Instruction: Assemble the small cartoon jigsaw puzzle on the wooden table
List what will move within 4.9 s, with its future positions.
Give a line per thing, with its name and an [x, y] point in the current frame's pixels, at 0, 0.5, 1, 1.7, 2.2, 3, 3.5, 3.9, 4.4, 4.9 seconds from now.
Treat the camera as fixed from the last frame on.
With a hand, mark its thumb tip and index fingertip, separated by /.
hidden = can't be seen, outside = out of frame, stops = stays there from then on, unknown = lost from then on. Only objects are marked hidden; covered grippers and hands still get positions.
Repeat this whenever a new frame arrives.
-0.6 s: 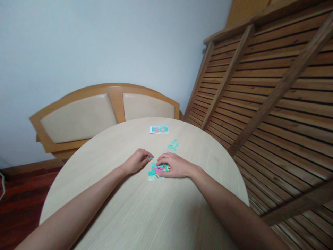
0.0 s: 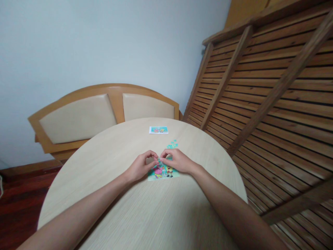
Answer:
small turquoise puzzle piece: [159, 160] [178, 165] [178, 166] [179, 166] hidden hidden hidden hidden hidden hidden
small pale green puzzle piece: hidden [146, 155] [146, 155] [146, 155] [146, 155] [145, 158] [158, 161] [161, 161] [170, 162] [179, 170]
left hand: [159, 162]/[158, 160] [163, 184]/[171, 177] [162, 183]/[171, 177] [161, 184]/[170, 178] [147, 158]/[149, 155] [145, 158]/[147, 158] [161, 159]/[158, 161] [163, 161]/[160, 161] [163, 178]/[169, 171] [163, 178]/[169, 174]
right hand: [161, 160]/[160, 161] [179, 167]/[178, 166] [179, 170]/[178, 167] [180, 169]/[178, 169] [180, 169]/[178, 169] [174, 170]/[170, 164] [162, 166]/[161, 165] [161, 162]/[161, 164] [172, 165]/[168, 164] [178, 172]/[177, 170]

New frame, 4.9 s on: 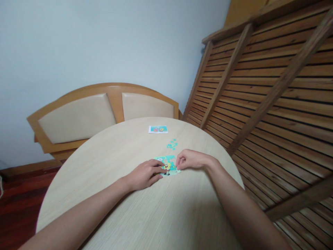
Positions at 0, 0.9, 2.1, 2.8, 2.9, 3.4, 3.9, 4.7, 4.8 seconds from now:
partly assembled cartoon jigsaw puzzle: [164, 167] [164, 166] [167, 170] [168, 175] stops
small turquoise and white puzzle piece: hidden hidden hidden hidden [163, 153] [162, 154] [152, 154] [152, 160] [152, 160]
left hand: [162, 177]/[168, 173] [162, 177]/[168, 174] [165, 183]/[172, 178] [162, 166]/[166, 156] [162, 165]/[166, 157] [160, 163]/[165, 155] [150, 157]/[154, 157] [152, 162]/[152, 160] [152, 162]/[152, 160]
right hand: [178, 171]/[177, 169] [179, 172]/[179, 170] [170, 154]/[164, 151] [178, 150]/[172, 141] [177, 150]/[171, 143] [172, 152]/[166, 147] [169, 156]/[168, 157] stops

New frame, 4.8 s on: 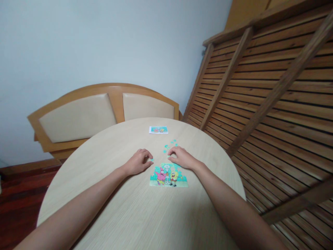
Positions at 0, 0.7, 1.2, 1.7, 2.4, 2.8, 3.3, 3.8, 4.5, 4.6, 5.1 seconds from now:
left hand: [152, 162]/[152, 160] [156, 160]/[155, 159] [157, 160]/[157, 161] [156, 159]/[155, 163] [153, 163]/[154, 165] [153, 164]/[154, 164] [154, 163]/[154, 164] [152, 168]/[159, 166] [155, 179]/[161, 174] stops
right hand: [169, 158]/[168, 156] [161, 160]/[160, 158] [157, 161]/[157, 160] [156, 161]/[156, 160] [160, 165]/[155, 162] [160, 165]/[156, 164] [159, 165]/[155, 164] [172, 151]/[168, 151] [170, 153]/[167, 151] stops

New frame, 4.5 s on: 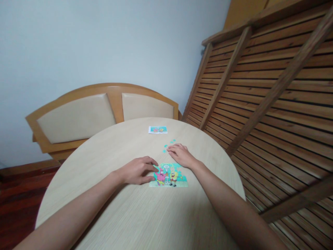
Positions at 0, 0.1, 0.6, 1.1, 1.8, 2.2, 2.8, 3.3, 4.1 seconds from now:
small turquoise puzzle piece: [168, 150] [169, 152] [169, 152] [171, 153] [161, 161] [160, 163] hidden hidden hidden
right hand: [170, 153]/[166, 151] [170, 153]/[168, 153] [171, 154]/[168, 153] [170, 155]/[170, 154] [160, 162]/[161, 162] [160, 163]/[160, 164] [171, 152]/[168, 153] [175, 149]/[175, 143] [173, 152]/[171, 149]

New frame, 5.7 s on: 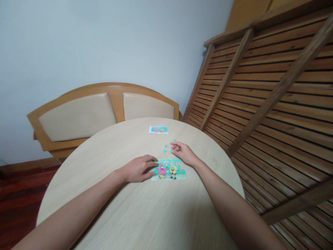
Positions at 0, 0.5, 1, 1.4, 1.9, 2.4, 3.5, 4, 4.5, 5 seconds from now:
small turquoise puzzle piece: [172, 151] [171, 154] [171, 154] [171, 157] [171, 158] [171, 160] hidden hidden hidden hidden
small turquoise puzzle piece: [175, 140] [175, 140] [175, 140] [175, 140] [175, 140] [175, 140] [175, 140] [175, 140] [175, 141] [181, 150]
right hand: [173, 152]/[170, 145] [170, 154]/[167, 149] [171, 154]/[171, 154] [172, 157]/[172, 156] [173, 162]/[170, 161] [173, 163]/[169, 163] [176, 154]/[172, 154] [179, 148]/[175, 145] [175, 147]/[172, 143] [184, 153]/[178, 150]

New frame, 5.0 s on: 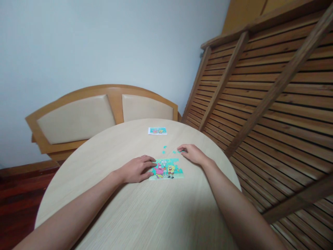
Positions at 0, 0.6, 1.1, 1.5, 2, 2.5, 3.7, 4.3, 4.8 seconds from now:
small turquoise puzzle piece: [163, 152] [163, 152] [167, 152] [173, 153] [173, 153] [173, 154] hidden hidden hidden
right hand: [182, 153]/[177, 150] [177, 151]/[172, 149] [169, 155]/[166, 153] [175, 154]/[173, 153] [174, 154]/[173, 152] [174, 154]/[174, 152] [174, 162]/[174, 162] [175, 163]/[174, 163] [169, 155]/[165, 150]

